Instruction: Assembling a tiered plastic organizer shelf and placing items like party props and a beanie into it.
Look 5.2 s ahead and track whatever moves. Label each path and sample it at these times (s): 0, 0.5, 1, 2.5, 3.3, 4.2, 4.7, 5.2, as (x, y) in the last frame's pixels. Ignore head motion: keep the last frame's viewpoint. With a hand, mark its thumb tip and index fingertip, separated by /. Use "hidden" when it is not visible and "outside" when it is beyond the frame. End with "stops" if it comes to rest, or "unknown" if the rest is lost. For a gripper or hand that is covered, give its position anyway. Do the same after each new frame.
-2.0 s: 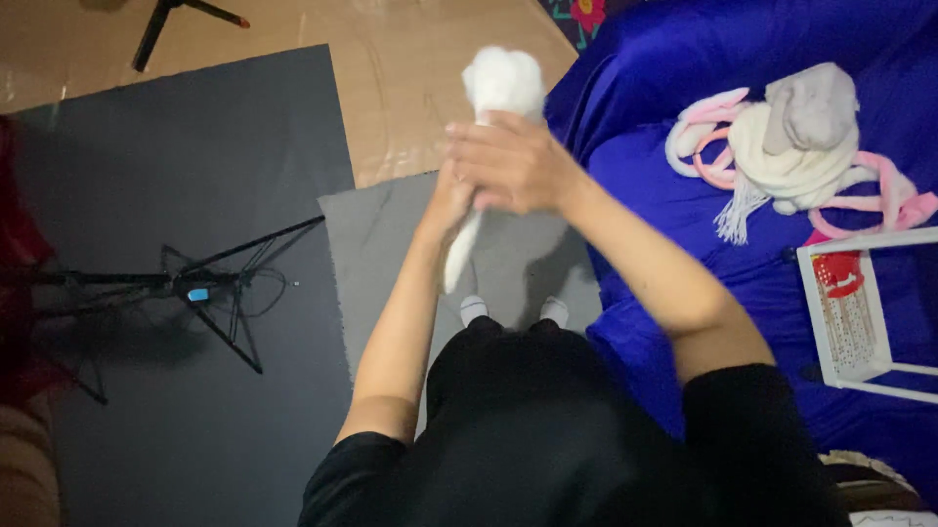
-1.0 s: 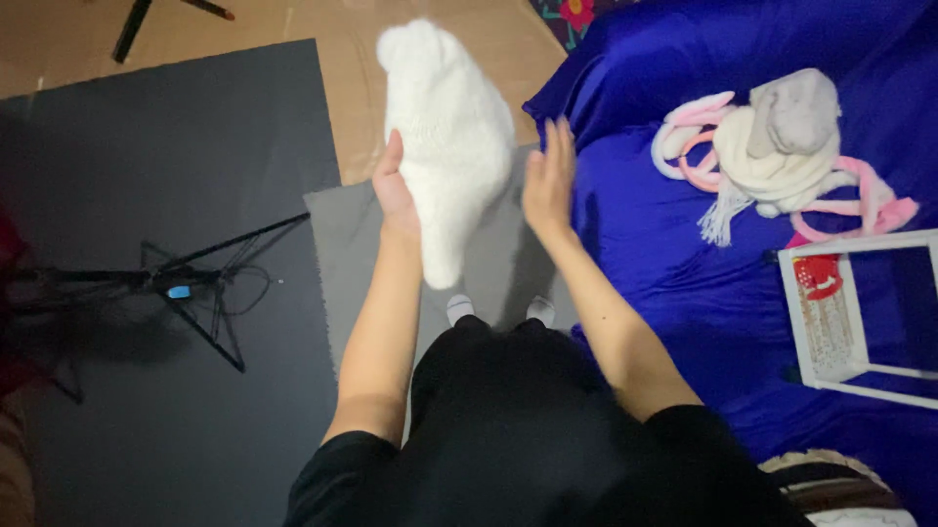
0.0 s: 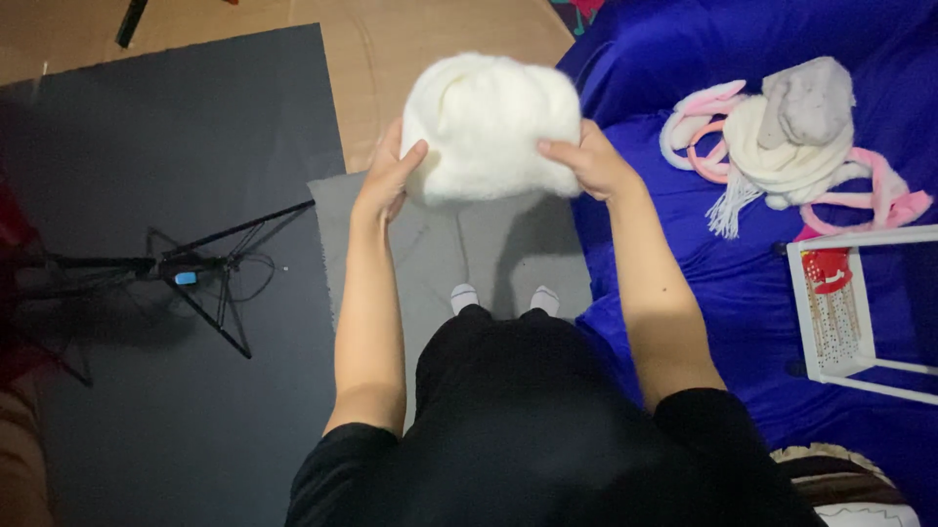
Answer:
white fluffy beanie: (491, 129) (503, 135) (506, 104) (452, 108) (485, 144) (477, 115) (483, 131) (498, 145)
left hand: (433, 144)/(425, 110) (424, 103)/(427, 96) (455, 138)/(483, 116) (403, 121)/(450, 96) (434, 131)/(447, 104) (481, 155)/(459, 89) (463, 144)/(463, 114) (468, 148)/(456, 111)
right hand: (542, 144)/(531, 122) (568, 88)/(557, 81) (481, 200)/(462, 139) (539, 151)/(552, 131) (529, 61)/(519, 48) (506, 132)/(494, 105) (503, 138)/(495, 88) (583, 58)/(549, 36)

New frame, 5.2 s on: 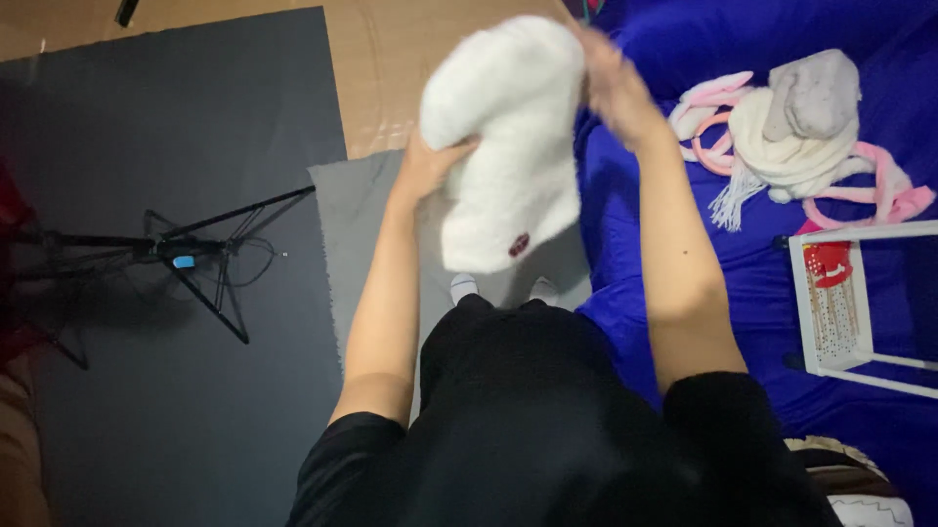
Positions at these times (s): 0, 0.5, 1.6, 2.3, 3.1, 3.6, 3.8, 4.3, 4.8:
white fluffy beanie: (506, 142) (501, 102) (489, 142) (513, 181) (518, 196) (510, 180) (512, 175) (545, 146) (518, 117)
left hand: (476, 143)/(466, 105) (428, 112)/(428, 85) (476, 150)/(494, 134) (459, 186)/(463, 165) (443, 168)/(445, 164) (434, 153)/(425, 156) (443, 143)/(435, 127) (518, 201)/(483, 140) (475, 135)/(467, 109)
right hand: (597, 61)/(565, 38) (570, 104)/(566, 80) (539, 166)/(563, 124) (594, 143)/(552, 141) (582, 149)/(576, 131) (578, 143)/(570, 123) (579, 130)/(570, 111) (585, 116)/(572, 98) (553, 151)/(565, 102)

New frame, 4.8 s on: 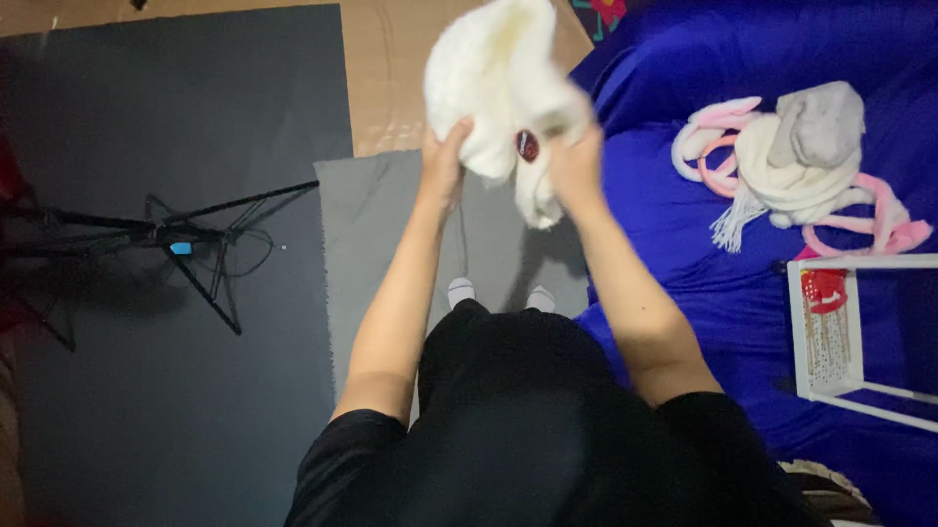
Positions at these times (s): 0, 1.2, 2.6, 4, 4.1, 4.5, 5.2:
white fluffy beanie: (506, 100) (532, 152) (537, 154) (504, 158) (496, 159) (497, 166) (572, 140)
left hand: (464, 120)/(457, 94) (518, 157)/(500, 129) (472, 123)/(508, 113) (442, 152)/(474, 118) (440, 152)/(474, 116) (443, 135)/(479, 113) (464, 142)/(440, 119)
right hand: (541, 133)/(552, 83) (562, 101)/(530, 106) (578, 122)/(569, 105) (606, 108)/(601, 108) (567, 140)/(563, 127) (548, 173)/(553, 117) (637, 122)/(651, 72)

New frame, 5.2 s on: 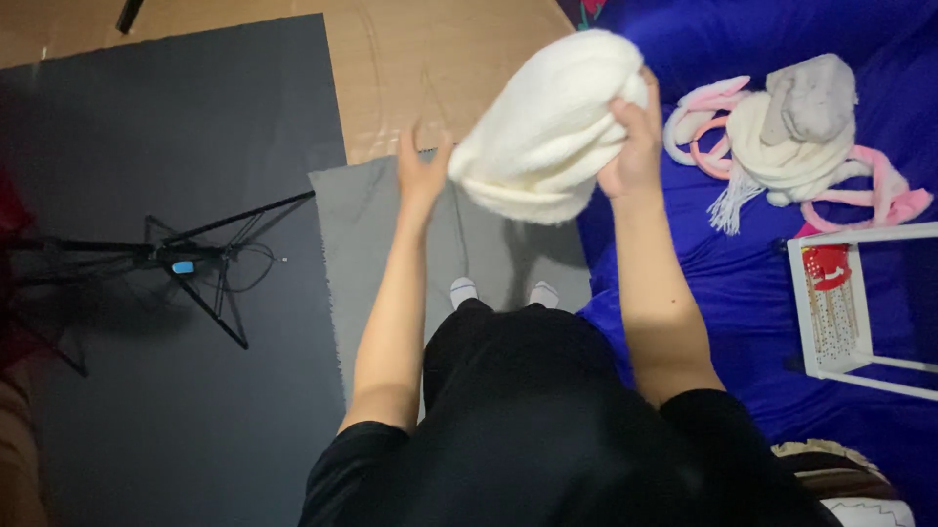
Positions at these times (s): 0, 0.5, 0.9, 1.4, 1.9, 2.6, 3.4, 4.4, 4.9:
white fluffy beanie: (553, 129) (624, 110) (603, 85) (616, 97) (570, 97) (581, 128) (478, 134) (461, 142) (458, 137)
left hand: (446, 136)/(421, 114) (485, 199)/(477, 197) (545, 141)/(553, 167) (453, 152)/(482, 134) (467, 126)/(429, 74) (528, 154)/(509, 103) (468, 135)/(475, 124) (332, 168)/(379, 158) (396, 113)/(449, 109)
right hand: (617, 107)/(630, 57) (666, 105)/(666, 42) (630, 79)/(683, 54) (722, 57)/(762, 39) (646, 65)/(644, 22) (698, 73)/(648, 43) (470, 210)/(472, 140) (578, 118)/(561, 112) (593, 91)/(544, 100)

